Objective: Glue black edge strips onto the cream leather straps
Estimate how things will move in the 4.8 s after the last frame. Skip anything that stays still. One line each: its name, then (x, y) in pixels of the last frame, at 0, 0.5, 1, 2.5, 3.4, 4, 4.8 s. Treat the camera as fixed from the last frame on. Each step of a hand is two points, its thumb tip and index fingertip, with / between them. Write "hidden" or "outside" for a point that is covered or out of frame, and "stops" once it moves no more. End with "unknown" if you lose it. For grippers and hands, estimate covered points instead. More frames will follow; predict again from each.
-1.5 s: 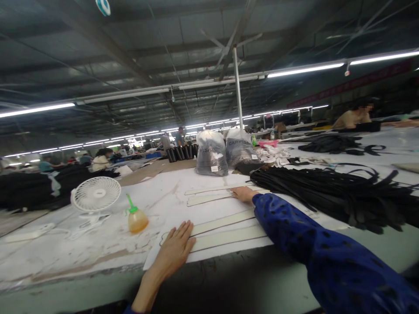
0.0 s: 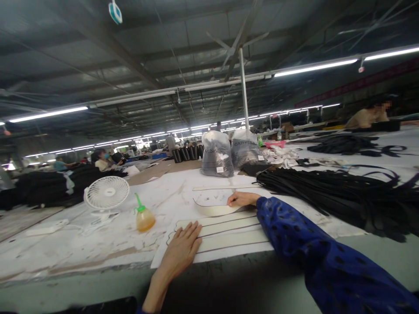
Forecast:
cream leather strap: (227, 227) (227, 227) (227, 227) (227, 227) (227, 227) (236, 226) (236, 225)
right hand: (231, 205)/(230, 208) (228, 201)/(223, 205) (227, 199)/(221, 201) (224, 201)/(220, 200) (285, 202)/(278, 201) (279, 208)/(275, 209) (285, 209)/(279, 208)

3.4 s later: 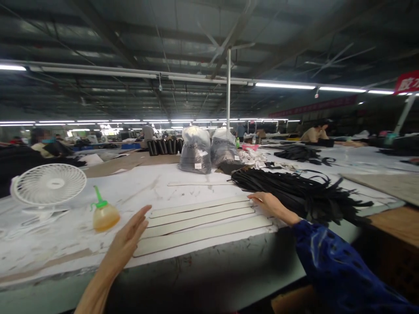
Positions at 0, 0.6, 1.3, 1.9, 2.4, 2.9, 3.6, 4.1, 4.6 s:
yellow glue bottle with green nozzle: (105, 217) (105, 217) (105, 217) (105, 217) (102, 215) (142, 209) (213, 198) (174, 209) (165, 213)
cream leather strap: (213, 234) (213, 234) (213, 234) (206, 234) (195, 241) stops
cream leather strap: (204, 212) (205, 211) (205, 211) (195, 217) stops
left hand: (147, 221)/(148, 207) (140, 237)/(144, 228) (150, 224)/(153, 215) (134, 261)/(139, 247) (109, 218)/(85, 214) (142, 211)/(132, 199) (134, 232)/(139, 226) (134, 247)/(139, 245) (134, 249)/(139, 246)
right hand: (252, 198)/(247, 197) (247, 203)/(243, 204) (252, 204)/(247, 203) (253, 219)/(248, 215) (260, 218)/(252, 208) unknown

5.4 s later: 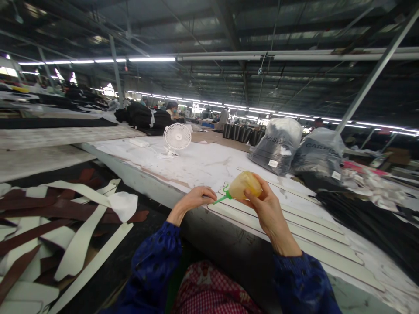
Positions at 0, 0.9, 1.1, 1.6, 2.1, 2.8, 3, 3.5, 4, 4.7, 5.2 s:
yellow glue bottle with green nozzle: (244, 187) (235, 189) (234, 189) (237, 191) (242, 193) (262, 199) (259, 197) (243, 190) (256, 198) (272, 203) (259, 197)
right hand: (244, 189)/(250, 174) (234, 192)/(242, 177) (233, 192)/(241, 178) (235, 194)/(243, 180) (239, 196)/(246, 182) (259, 202)/(265, 188) (256, 200)/(262, 186) (239, 194)/(246, 181) (252, 201)/(258, 187) (267, 206)/(272, 192) (254, 198)/(258, 186)

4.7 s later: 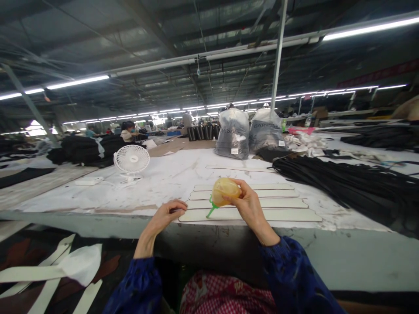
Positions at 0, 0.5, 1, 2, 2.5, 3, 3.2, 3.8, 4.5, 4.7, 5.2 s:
yellow glue bottle with green nozzle: (226, 192) (213, 192) (239, 191) (268, 194) (274, 194) (255, 195) (251, 197) (261, 198) (281, 198) (290, 200) (311, 202)
right hand: (223, 196)/(227, 181) (210, 195)/(214, 181) (237, 194)/(240, 181) (267, 194)/(268, 183) (277, 194)/(277, 183) (255, 198)/(259, 184) (251, 198)/(255, 186) (259, 199)/(264, 189) (280, 200)/(284, 190) (289, 201)/(294, 191) (310, 202)/(314, 192)

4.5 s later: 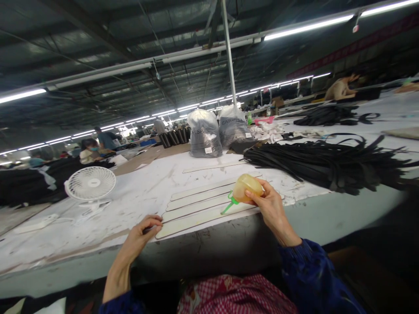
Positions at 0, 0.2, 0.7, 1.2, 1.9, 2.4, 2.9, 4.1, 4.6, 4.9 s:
yellow glue bottle with green nozzle: (247, 188) (255, 188) (271, 185) (290, 181) (297, 180) (301, 178) (198, 181) (185, 190) (183, 190) (193, 187)
left hand: (162, 226)/(162, 228) (163, 227)/(162, 228) (161, 227)/(160, 228) (161, 227)/(160, 228) (162, 226)/(160, 228) (161, 227)/(160, 226) (159, 211)/(160, 213) (164, 217)/(166, 216) stops
right hand: (245, 191)/(250, 180) (253, 189)/(258, 179) (269, 186)/(273, 176) (288, 183)/(293, 173) unknown

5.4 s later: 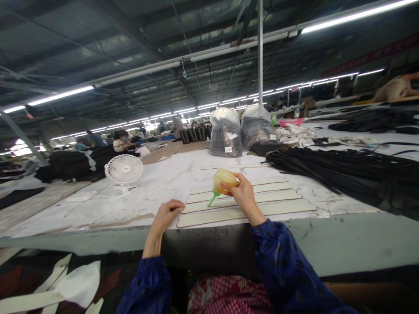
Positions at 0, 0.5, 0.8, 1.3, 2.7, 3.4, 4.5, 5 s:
yellow glue bottle with green nozzle: (225, 182) (236, 181) (245, 181) (260, 180) (306, 177) (335, 176) (214, 162) (200, 174)
left hand: (185, 208)/(185, 208) (184, 208)/(185, 208) (184, 208)/(185, 208) (184, 208)/(185, 208) (187, 209)/(184, 209) (187, 209)/(184, 208) (184, 198)/(185, 195) (187, 200)/(187, 192)
right hand: (221, 183)/(227, 176) (233, 182)/(239, 175) (242, 181)/(248, 175) (256, 180)/(262, 175) (303, 177)/(311, 173) (330, 176)/(342, 171) (212, 162)/(216, 158) (196, 174)/(202, 169)

